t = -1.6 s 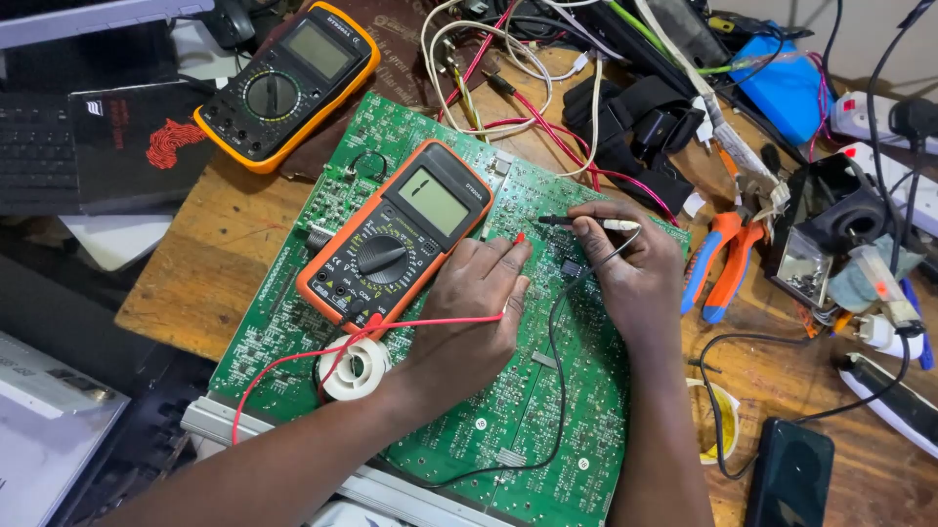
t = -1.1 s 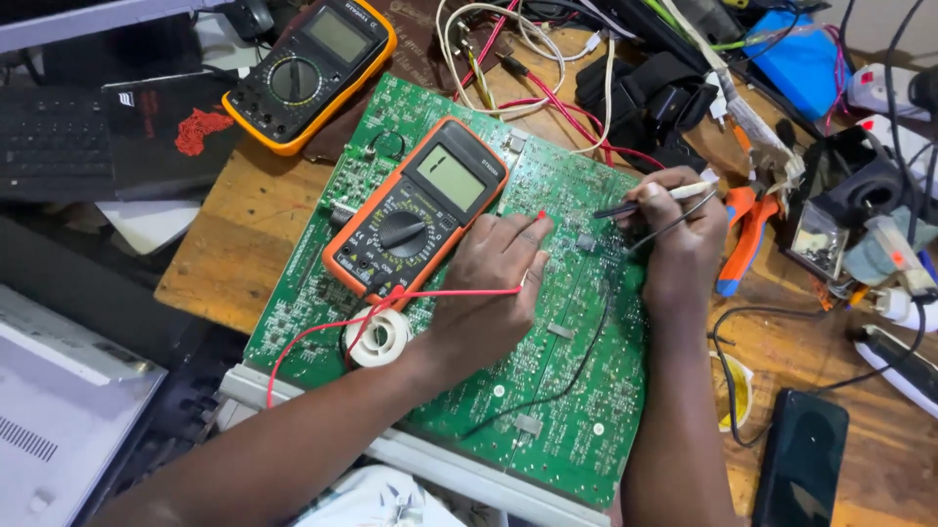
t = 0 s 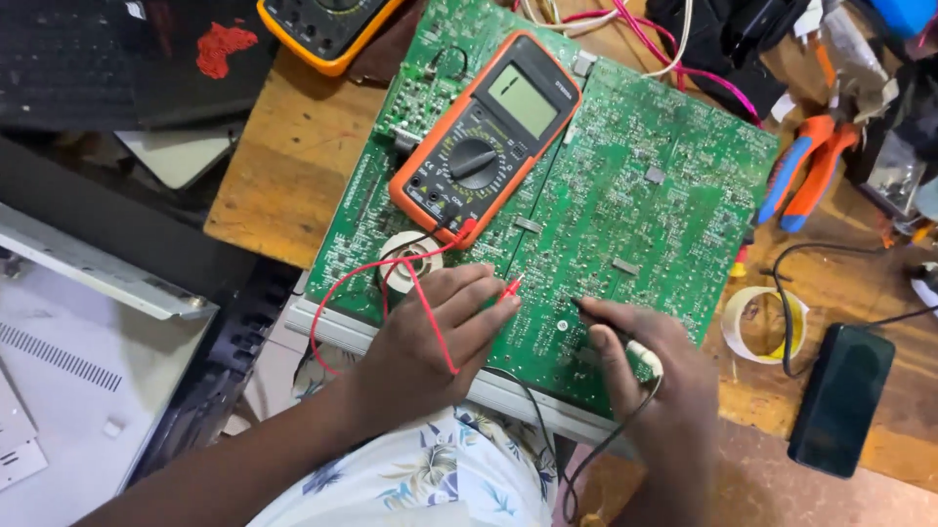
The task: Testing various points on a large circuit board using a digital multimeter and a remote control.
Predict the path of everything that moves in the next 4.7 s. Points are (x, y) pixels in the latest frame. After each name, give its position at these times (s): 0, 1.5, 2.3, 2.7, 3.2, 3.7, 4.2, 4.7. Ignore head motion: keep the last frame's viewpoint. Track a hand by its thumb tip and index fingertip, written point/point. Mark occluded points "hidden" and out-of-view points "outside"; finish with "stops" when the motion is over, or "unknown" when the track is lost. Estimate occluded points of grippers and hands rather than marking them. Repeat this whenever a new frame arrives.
red multimeter probe: (504, 297) (502, 268) (502, 261) stops
black multimeter probe: (616, 334) (561, 279) (582, 244) (587, 241) (587, 239) (588, 241) (585, 249) (582, 248)
left hand: (499, 324)/(516, 303) (474, 319)/(514, 298) (493, 310)/(521, 290) (471, 320)/(520, 290) (472, 319)/(518, 287) (475, 320)/(519, 288) (484, 312)/(524, 289) (485, 320)/(523, 288)
right hand: (596, 333)/(587, 306) (547, 270)/(547, 256) (554, 249)/(548, 237) (560, 240)/(554, 237) (559, 238)/(553, 230) (557, 238)/(556, 235) stops

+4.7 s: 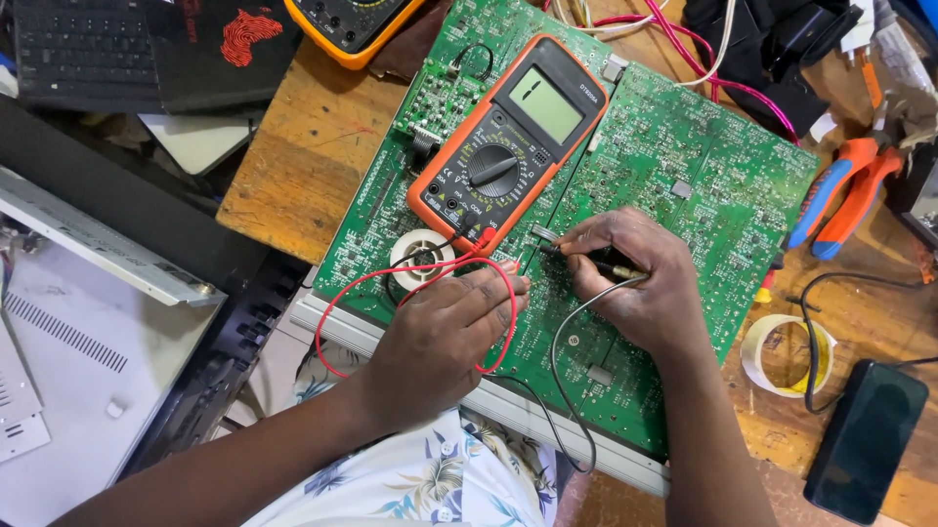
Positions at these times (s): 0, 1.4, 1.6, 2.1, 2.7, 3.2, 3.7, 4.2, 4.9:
left hand: (488, 330)/(529, 300) (481, 331)/(526, 300) (482, 333)/(525, 304) (475, 333)/(526, 302) (499, 313)/(537, 292) (499, 309)/(541, 288) (500, 308)/(541, 284) (493, 309)/(540, 286) (502, 305)/(546, 283)
right hand: (570, 257)/(566, 254) (571, 253)/(566, 251) (571, 255)/(567, 252) (572, 253)/(566, 251) (585, 244)/(577, 238) (585, 245)/(576, 238) (583, 245)/(574, 240) (584, 245)/(574, 242) (581, 246)/(572, 252)

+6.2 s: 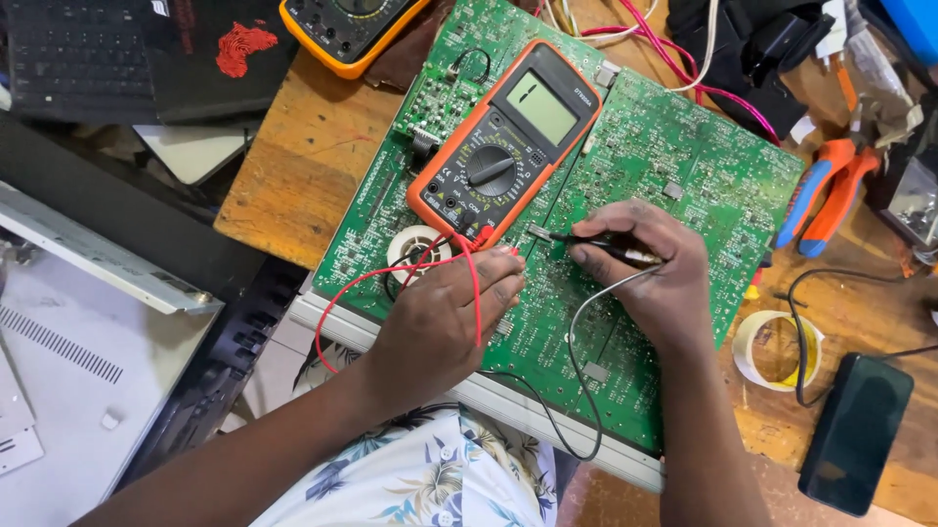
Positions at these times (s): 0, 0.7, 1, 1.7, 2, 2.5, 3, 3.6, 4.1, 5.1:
red multimeter probe: (511, 255) (512, 252) (512, 252) (513, 252) (512, 253) (513, 253) (514, 254) (460, 321) (468, 320) (487, 312)
black multimeter probe: (604, 246) (591, 251) (590, 253) (591, 254) (594, 250) (594, 253) (593, 256) (607, 257) (596, 263) (596, 263)
left hand: (512, 298)/(529, 278) (510, 296)/(530, 273) (511, 295)/(529, 274) (512, 295)/(529, 276) (504, 297)/(526, 277) (510, 294)/(525, 275) (507, 293)/(527, 278) (478, 327)/(487, 311) (485, 318)/(503, 297) (511, 305)/(523, 279)
right hand: (568, 251)/(580, 236) (566, 251)/(564, 248) (575, 253)/(567, 251) (570, 250)/(568, 254) (578, 254)/(570, 250) (574, 257)/(566, 252) (576, 260)/(568, 255) (578, 261)/(587, 254) (565, 267)/(565, 263) (564, 268)/(564, 266)

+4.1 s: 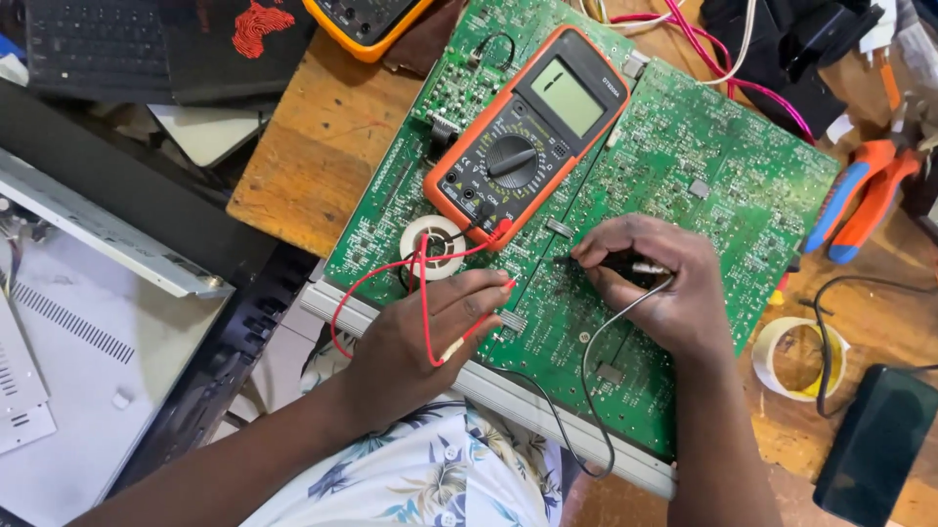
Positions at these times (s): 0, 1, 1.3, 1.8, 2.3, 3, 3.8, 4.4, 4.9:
red multimeter probe: (481, 319) (501, 312) (496, 316) (497, 313) (497, 313) (503, 312) (492, 324) stops
black multimeter probe: (616, 265) (616, 264) (617, 263) (616, 264) (615, 264) (640, 261) (612, 300) (604, 304) (598, 308)
left hand: (499, 318)/(518, 297) (525, 305)/(540, 279) (522, 311)/(538, 283) (524, 312)/(539, 284) (523, 310)/(539, 282) (524, 312)/(542, 286) (516, 322)/(528, 296) stops
right hand: (583, 268)/(583, 263) (582, 269)/(582, 267) (585, 269)/(586, 263) (586, 269)/(586, 262) (585, 269)/(582, 264) (606, 263)/(606, 256) (582, 294)/(587, 288) (573, 290)/(582, 287) (570, 291)/(573, 290)

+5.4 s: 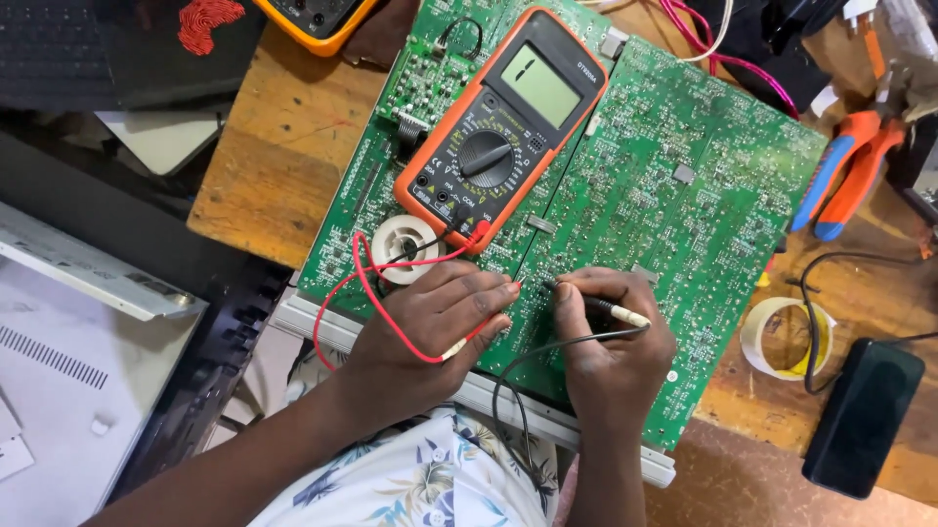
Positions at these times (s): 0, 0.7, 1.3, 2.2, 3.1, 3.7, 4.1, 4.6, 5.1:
black multimeter probe: (598, 303) (600, 307) (600, 311) (608, 315) (632, 319) (638, 321) (638, 321) (630, 321) (625, 324)

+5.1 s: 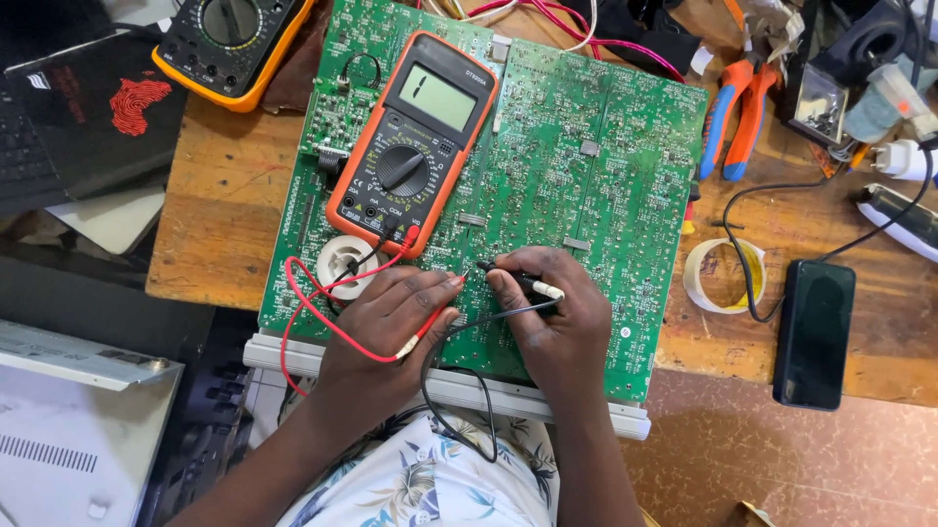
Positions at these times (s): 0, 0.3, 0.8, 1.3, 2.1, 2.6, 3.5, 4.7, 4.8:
black multimeter probe: (520, 280) (589, 286) (683, 200) (664, 193) (631, 247) stops
black remote control: hidden hidden hidden hidden hidden hidden (692, 223) (655, 225) (656, 224)
right hand: (496, 274)/(500, 268) (553, 276)/(554, 247) (631, 198)/(631, 181) (622, 190)/(618, 188) unknown

